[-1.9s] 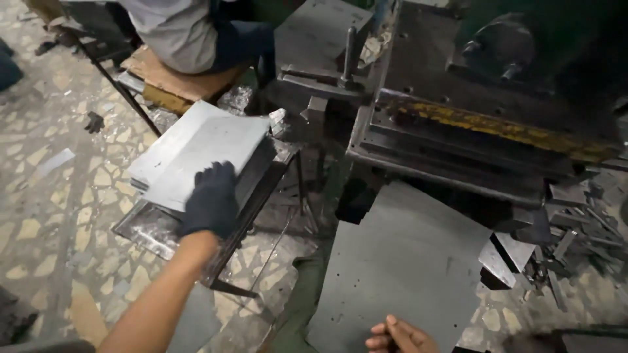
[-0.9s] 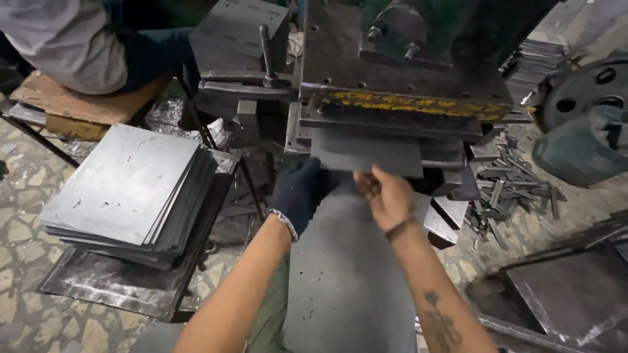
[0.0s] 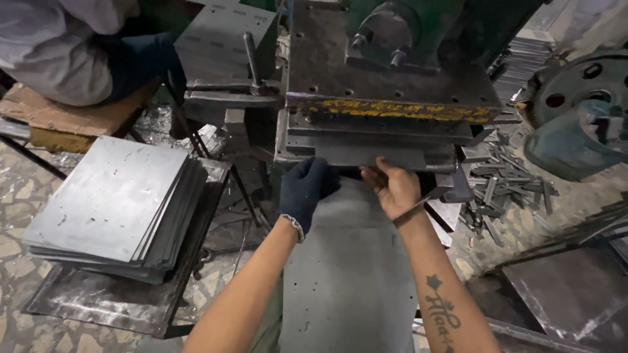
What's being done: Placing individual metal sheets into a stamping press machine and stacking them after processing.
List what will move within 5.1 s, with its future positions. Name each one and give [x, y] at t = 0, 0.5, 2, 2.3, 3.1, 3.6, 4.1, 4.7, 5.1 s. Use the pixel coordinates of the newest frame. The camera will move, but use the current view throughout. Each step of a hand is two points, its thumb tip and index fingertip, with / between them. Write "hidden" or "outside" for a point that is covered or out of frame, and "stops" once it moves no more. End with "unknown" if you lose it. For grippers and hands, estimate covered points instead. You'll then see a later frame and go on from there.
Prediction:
grey metal sheet: [369, 153] [370, 157] [341, 288] stops
grey metal sheet: [108, 196] [108, 196] [69, 170] [267, 190] [356, 148] [365, 151] stops
left hand: [321, 161]/[328, 161] [320, 160]/[329, 168] [8, 192]/[4, 171] [198, 218]/[195, 198] [309, 161]/[312, 166] [316, 158]/[324, 163] stops
right hand: [381, 162]/[379, 160] [382, 161]/[377, 161] [345, 281]/[333, 289] [308, 268]/[296, 260] [364, 158]/[358, 162] [376, 160]/[369, 161] stops

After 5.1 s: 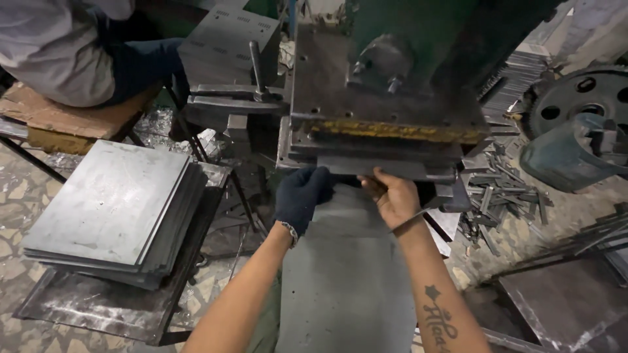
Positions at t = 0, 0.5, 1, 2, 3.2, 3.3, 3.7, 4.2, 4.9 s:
grey metal sheet: [371, 164] [372, 165] [343, 299] [343, 299] [343, 299] [343, 299] [343, 299] [343, 299] hidden
grey metal sheet: [106, 202] [106, 202] [92, 215] [341, 178] [370, 160] [371, 160] [371, 162] [369, 188] [340, 300]
left hand: [323, 170]/[328, 173] [251, 179]/[251, 168] [163, 236]/[124, 218] [291, 188]/[299, 182] [321, 169]/[329, 171] [323, 169]/[330, 172] [322, 168]/[329, 171] [226, 158]/[229, 159] [137, 232]/[129, 213]
right hand: [380, 170]/[374, 171] [383, 179]/[374, 184] [381, 303]/[369, 314] [358, 211]/[350, 213] [381, 165]/[380, 166] [381, 165]/[381, 167] [381, 163]/[379, 166] [385, 213]/[373, 225] [357, 307]/[347, 320]

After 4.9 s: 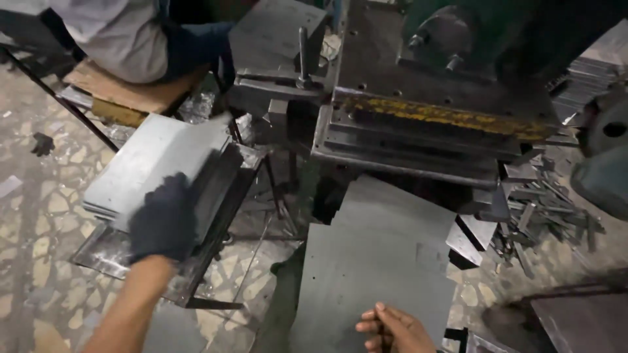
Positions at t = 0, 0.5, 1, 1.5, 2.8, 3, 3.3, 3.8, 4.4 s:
grey metal sheet: [172, 172] [346, 185] [403, 152] [414, 154] [407, 162] [398, 180] [370, 293] stops
grey metal sheet: hidden [158, 169] [158, 169] [158, 169] [158, 169] [163, 183] [165, 156] [341, 181] [392, 152]
left hand: [185, 200]/[178, 182] [289, 188]/[299, 188] [352, 161]/[358, 165] [362, 160]/[367, 167] [195, 196]/[164, 183] [211, 219]/[180, 201] [133, 169]/[145, 162] [288, 207]/[291, 193] [347, 154]/[352, 154]
right hand: [381, 304]/[369, 315] [363, 261]/[353, 253] [406, 163]/[401, 166] [415, 164]/[411, 165] [414, 164]/[409, 166] [413, 209]/[400, 217] [391, 319]/[379, 332] [362, 251]/[348, 243] [408, 157]/[405, 161]

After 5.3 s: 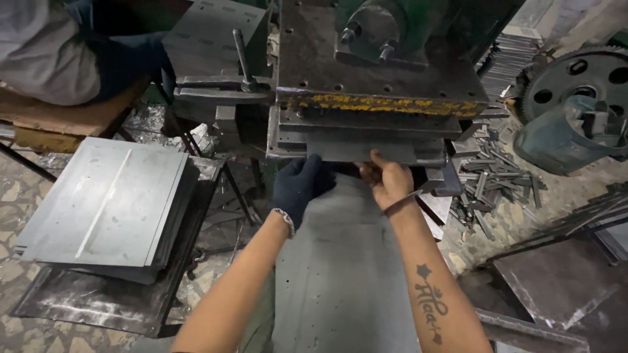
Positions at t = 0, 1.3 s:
grey metal sheet: [361, 147] [351, 270]
grey metal sheet: [106, 200] [67, 213]
left hand: [314, 158]/[322, 160] [55, 210]/[47, 199]
right hand: [375, 153]/[372, 154] [384, 298]/[374, 308]

